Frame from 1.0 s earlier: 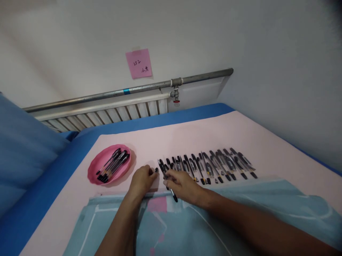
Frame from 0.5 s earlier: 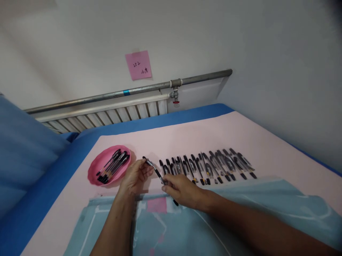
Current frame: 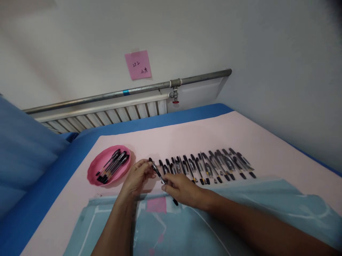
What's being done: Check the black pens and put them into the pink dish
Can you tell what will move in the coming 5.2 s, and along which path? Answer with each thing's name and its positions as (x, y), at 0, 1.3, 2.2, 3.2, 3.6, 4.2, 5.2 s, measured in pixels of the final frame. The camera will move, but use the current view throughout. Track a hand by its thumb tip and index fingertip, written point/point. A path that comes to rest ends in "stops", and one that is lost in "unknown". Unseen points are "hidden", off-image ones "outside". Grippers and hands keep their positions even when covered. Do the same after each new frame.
black gel pen: (163, 181) (108, 159) (110, 165) hidden hidden hidden hidden
black gel pen: (162, 169) (162, 169) (162, 169) (156, 172) (173, 171) (171, 172) (165, 190)
thin black ink refill: hidden hidden hidden (164, 170) (165, 172) (161, 170) (145, 159)
left hand: (152, 162)/(152, 163) (113, 156)/(111, 152) (149, 161)/(149, 159) (156, 165)/(156, 169) (166, 171)/(165, 172) (163, 174)/(160, 173) (146, 157)/(144, 159)
right hand: (164, 187)/(167, 189) (163, 182)/(163, 182) (165, 188)/(165, 191) (165, 178)/(164, 175) (169, 171)/(169, 167) (168, 173)/(167, 168) (163, 190)/(161, 190)

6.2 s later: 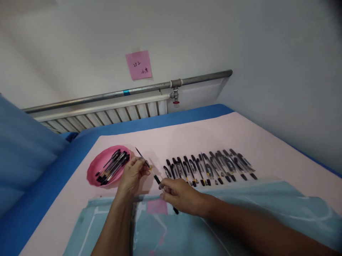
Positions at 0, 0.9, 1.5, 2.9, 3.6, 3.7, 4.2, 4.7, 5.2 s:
black gel pen: (166, 194) (166, 193) (167, 193) (178, 169) (172, 180) (171, 180) (172, 183) (171, 184) (170, 188)
thin black ink refill: (145, 161) (147, 160) (151, 163) (174, 152) hidden hidden hidden hidden hidden
left hand: (146, 159)/(144, 161) (151, 161)/(150, 164) (155, 167)/(154, 170) (169, 183)/(171, 182) (154, 168)/(153, 166) (154, 168)/(153, 166) (154, 170)/(154, 167) (157, 169)/(158, 167) (158, 167)/(158, 168)
right hand: (163, 195)/(163, 194) (164, 194)/(163, 193) (163, 193)/(162, 192) (175, 169)/(176, 171) (172, 183)/(175, 186) (172, 184)/(175, 187) (172, 186)/(175, 189) (170, 187)/(171, 189) (167, 190)/(169, 191)

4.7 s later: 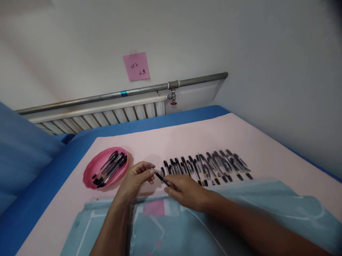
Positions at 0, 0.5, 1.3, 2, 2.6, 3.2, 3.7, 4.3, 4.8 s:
black gel pen: (168, 186) (167, 190) (168, 191) (168, 191) (169, 190) (171, 182) (166, 190) (167, 186) (163, 178)
clear and black pen cap: (162, 171) (162, 171) hidden hidden hidden (157, 172) (150, 163) (159, 168) (154, 163)
left hand: (154, 170)/(155, 168) (155, 168)/(155, 170) (159, 169)/(160, 169) (159, 168)/(159, 173) (159, 168)/(161, 170) (159, 175)/(158, 169) (151, 163)/(149, 158) (163, 174)/(164, 171) (159, 169)/(159, 168)
right hand: (168, 188)/(168, 190) (165, 191)/(166, 193) (165, 190)/(164, 190) (164, 191)/(165, 191) (165, 188)/(164, 189) (167, 180)/(170, 183) (164, 192)/(170, 194) (164, 190)/(166, 185) (163, 183)/(165, 178)

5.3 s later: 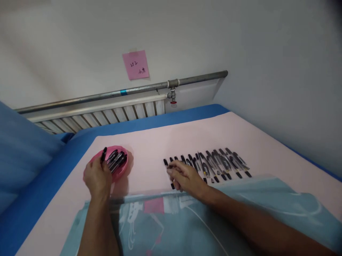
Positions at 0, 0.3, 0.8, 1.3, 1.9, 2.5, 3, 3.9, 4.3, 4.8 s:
black gel pen: (102, 160) (107, 167) (108, 167) hidden hidden hidden hidden hidden hidden hidden
black gel pen: (168, 173) (168, 173) (168, 173) (160, 176) (155, 177) (176, 168) (174, 173) (166, 186) stops
thin black ink refill: hidden hidden hidden (162, 175) (162, 175) (168, 174) (157, 171) (146, 160) stops
left hand: (105, 161)/(104, 156) (111, 164)/(111, 163) (157, 166)/(158, 165) (159, 170)/(157, 172) (155, 172)/(153, 176) (167, 172)/(164, 172) (156, 174)/(155, 176) (150, 161)/(149, 159) stops
right hand: (169, 170)/(168, 171) (173, 164)/(172, 165) (172, 181)/(175, 185) (172, 183)/(173, 186) (170, 182)/(172, 187) (172, 169)/(172, 170) (170, 174)/(170, 174) (165, 191)/(168, 192) (165, 191)/(169, 192) (167, 192)/(171, 193)

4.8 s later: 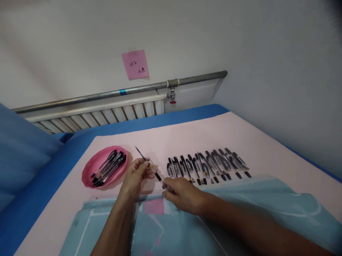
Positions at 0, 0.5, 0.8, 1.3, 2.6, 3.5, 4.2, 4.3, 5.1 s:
black gel pen: (165, 188) (165, 188) (166, 187) (172, 177) (177, 167) (168, 183) (169, 183) (168, 183) (172, 183)
thin black ink refill: (145, 160) (145, 160) (153, 164) (162, 150) (170, 149) hidden hidden hidden hidden
left hand: (150, 161)/(148, 161) (150, 161)/(150, 162) (157, 169)/(160, 171) (152, 162)/(158, 163) (174, 187)/(174, 188) (153, 165)/(150, 165) (159, 166)/(160, 168) (158, 166)/(160, 167) (160, 164)/(164, 166)
right hand: (166, 192)/(170, 194) (166, 192)/(171, 194) (166, 190)/(168, 191) (168, 179)/(169, 180) (173, 169)/(176, 172) (168, 188)/(168, 190) (168, 188)/(164, 185) (168, 188)/(166, 188) (169, 182)/(169, 184)

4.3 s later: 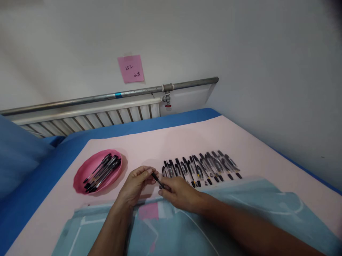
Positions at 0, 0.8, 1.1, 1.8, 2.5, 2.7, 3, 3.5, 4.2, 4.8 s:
black gel pen: (163, 186) (167, 186) (171, 168) (166, 177) (162, 186) (162, 186) (163, 186) (164, 185) (101, 163) (99, 171)
clear and black pen cap: (164, 171) (164, 171) (164, 171) (142, 172) (143, 165) (143, 164) (143, 165) (155, 170) hidden hidden
left hand: (153, 169)/(155, 170) (155, 168)/(159, 169) (165, 172)/(167, 171) (146, 176)/(144, 174) (146, 167)/(145, 166) (146, 167)/(145, 165) (147, 167)/(146, 165) (159, 174)/(159, 175) (109, 160)/(108, 154) (107, 165)/(106, 161)
right hand: (162, 191)/(161, 191) (164, 185)/(164, 187) (169, 171)/(172, 175) (164, 181)/(171, 184) (162, 191)/(166, 193) (162, 191)/(166, 193) (162, 191)/(166, 193) (161, 191)/(162, 185) (159, 187)/(158, 180) (162, 191)/(161, 192)

